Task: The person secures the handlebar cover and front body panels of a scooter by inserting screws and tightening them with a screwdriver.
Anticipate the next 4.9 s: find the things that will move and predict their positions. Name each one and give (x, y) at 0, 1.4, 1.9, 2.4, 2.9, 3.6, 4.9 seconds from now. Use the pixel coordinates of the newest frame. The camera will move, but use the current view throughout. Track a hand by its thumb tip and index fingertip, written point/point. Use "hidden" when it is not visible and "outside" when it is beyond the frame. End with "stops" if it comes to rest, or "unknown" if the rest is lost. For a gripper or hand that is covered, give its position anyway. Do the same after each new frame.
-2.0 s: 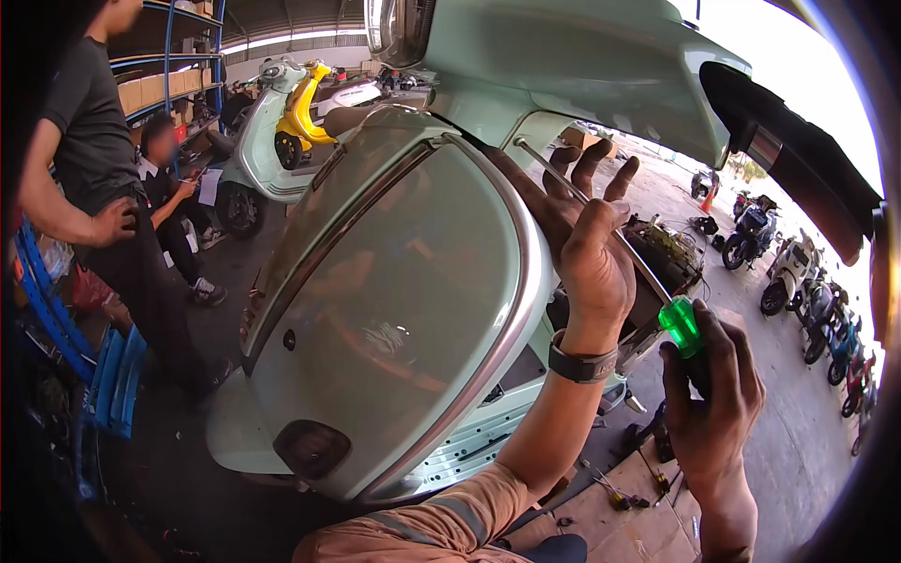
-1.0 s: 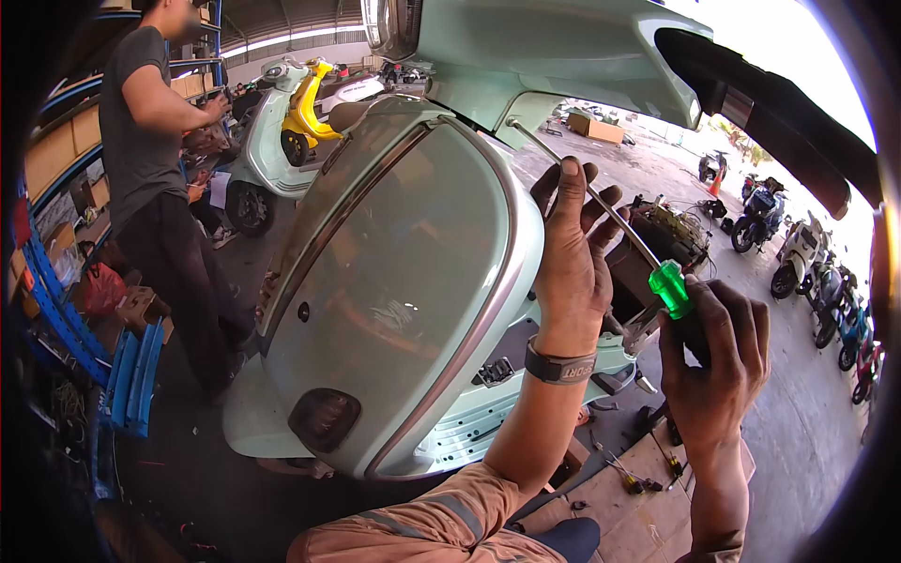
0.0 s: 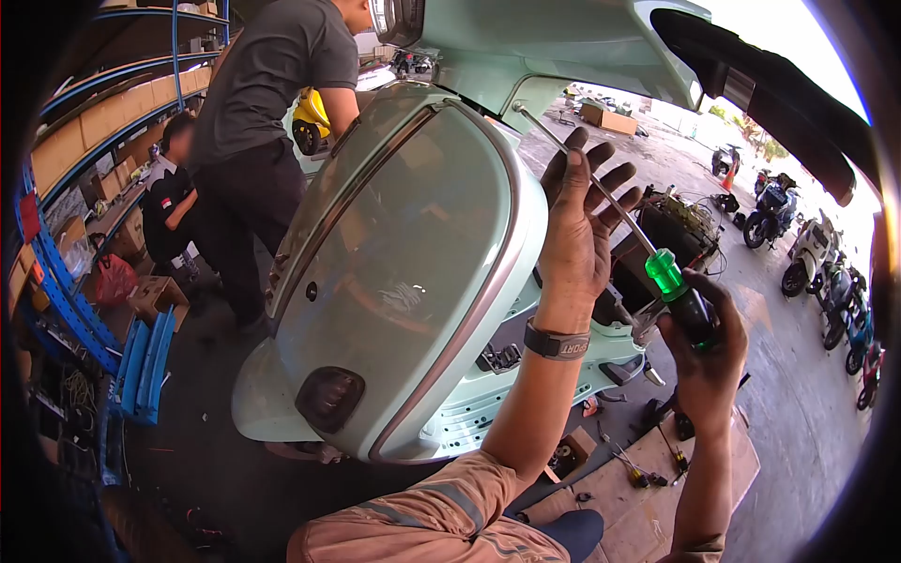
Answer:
green-handled screwdriver: (653, 253) (635, 273) (603, 291) (583, 425) (547, 449) (533, 452) (593, 353)
left hand: (573, 154)/(585, 137) (563, 170)/(567, 129) (562, 182)/(563, 158) (600, 347)/(613, 338) (566, 387)/(576, 382) (549, 394)/(560, 387) (563, 377)/(548, 314)
right hand: (673, 319)/(687, 280) (579, 138)/(590, 130) (522, 110)/(535, 127) (514, 121)/(528, 118) (522, 115)/(528, 107) (538, 124)/(542, 113) (551, 373)/(545, 360)

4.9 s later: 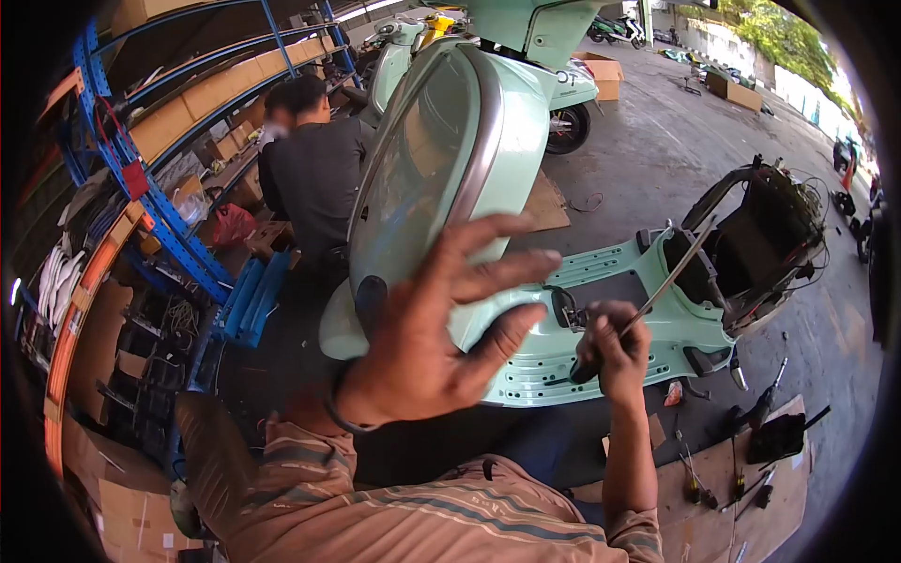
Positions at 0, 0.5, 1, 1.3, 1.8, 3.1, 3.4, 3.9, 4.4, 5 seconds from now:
green-handled screwdriver: (641, 312) (603, 86) (593, 78) (597, 74) (615, 52) (618, 58) (625, 55) (619, 58) (652, 215) (614, 381)
left hand: (526, 298)/(507, 222) outside outside outside outside outside outside (608, 28)/outside (608, 9)/outside (575, 11)/outside
right hand: (588, 325)/(587, 310) (552, 69)/(579, 48) (542, 48)/(564, 39) (544, 53)/(558, 53) (574, 14)/(580, 29) (558, 23)/(606, 16) (563, 19)/(602, 16) (564, 25)/(594, 29) (616, 195)/(609, 193) (624, 399)/(618, 381)

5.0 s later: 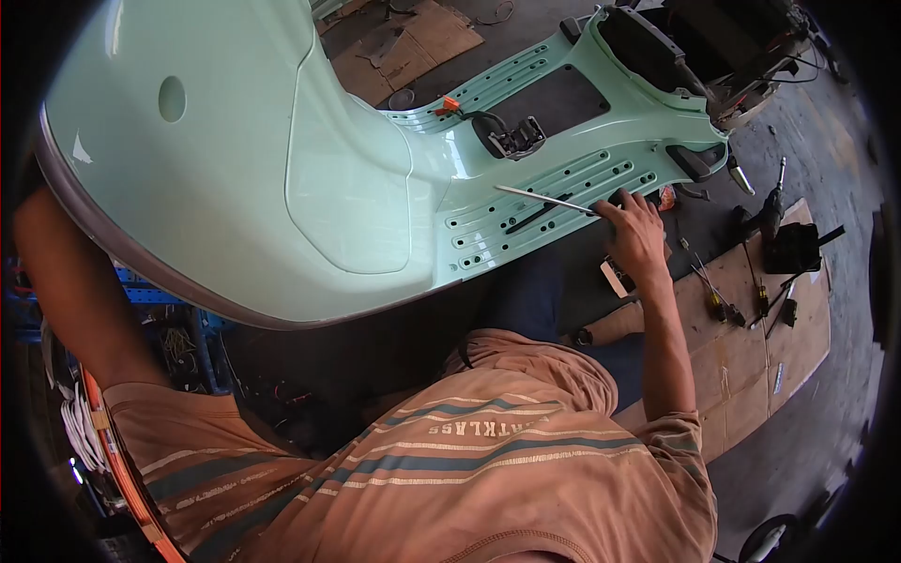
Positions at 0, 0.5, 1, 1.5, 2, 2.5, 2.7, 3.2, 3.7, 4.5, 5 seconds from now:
green-handled screwdriver: (587, 211) (541, 211) (568, 72) hidden hidden hidden hidden hidden hidden hidden hidden
right hand: (607, 232)/(592, 211) (540, 197)/(550, 191) (515, 119)/(518, 103) unknown

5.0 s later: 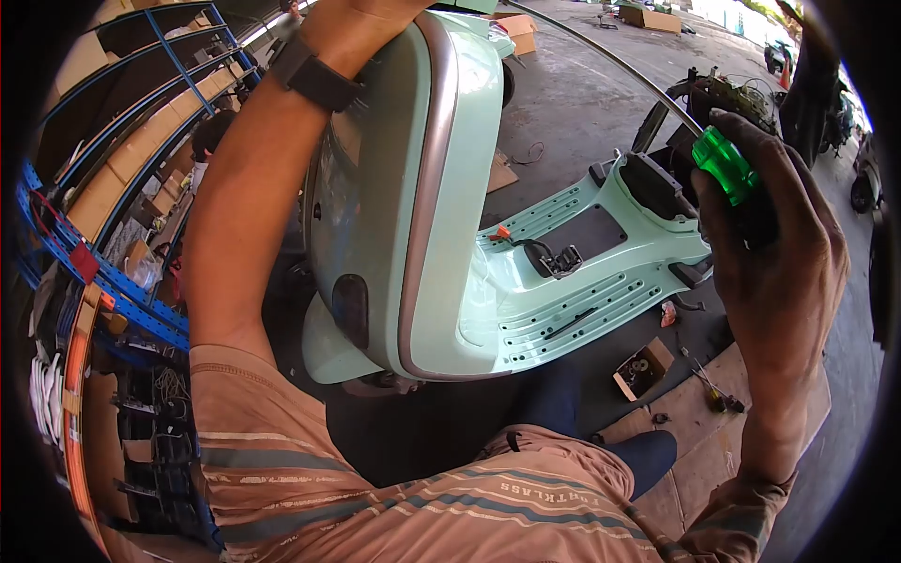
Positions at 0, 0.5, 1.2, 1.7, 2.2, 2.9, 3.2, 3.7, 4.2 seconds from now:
green-handled screwdriver: hidden (668, 83) (685, 59) (670, 77) (649, 102) (656, 82) (655, 86) (653, 82) (662, 71)

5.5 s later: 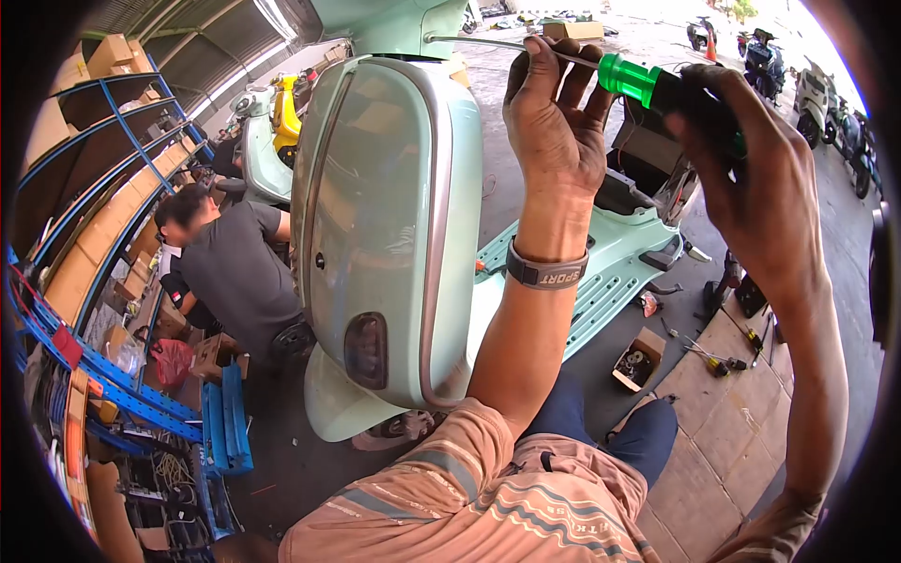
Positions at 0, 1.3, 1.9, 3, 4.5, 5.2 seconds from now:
green-handled screwdriver: (602, 68) (591, 93) (589, 85) (591, 85) (664, 420) hidden
left hand: (528, 45)/(553, 45) (493, 58)/(508, 42) (489, 53)/(507, 40) (518, 117)/(532, 106) (580, 338)/(589, 325) unknown
right hand: (688, 113)/(697, 66) (669, 173)/(684, 128) (651, 143)/(679, 98) (649, 121)/(660, 101) (683, 456)/(694, 435) unknown

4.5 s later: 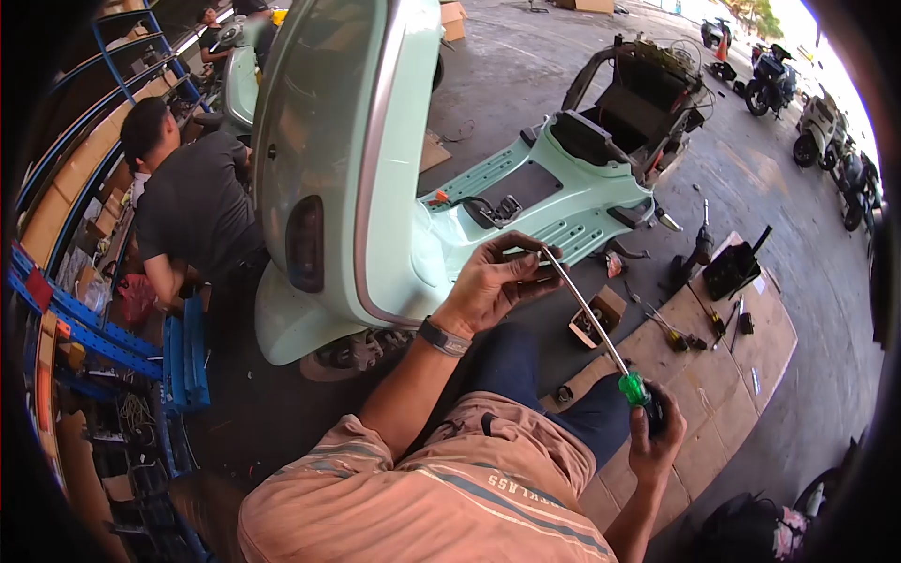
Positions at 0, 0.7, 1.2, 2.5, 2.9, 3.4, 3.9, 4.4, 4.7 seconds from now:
green-handled screwdriver: (617, 362) hidden hidden (237, 13) outside outside outside (392, 55) (396, 58)

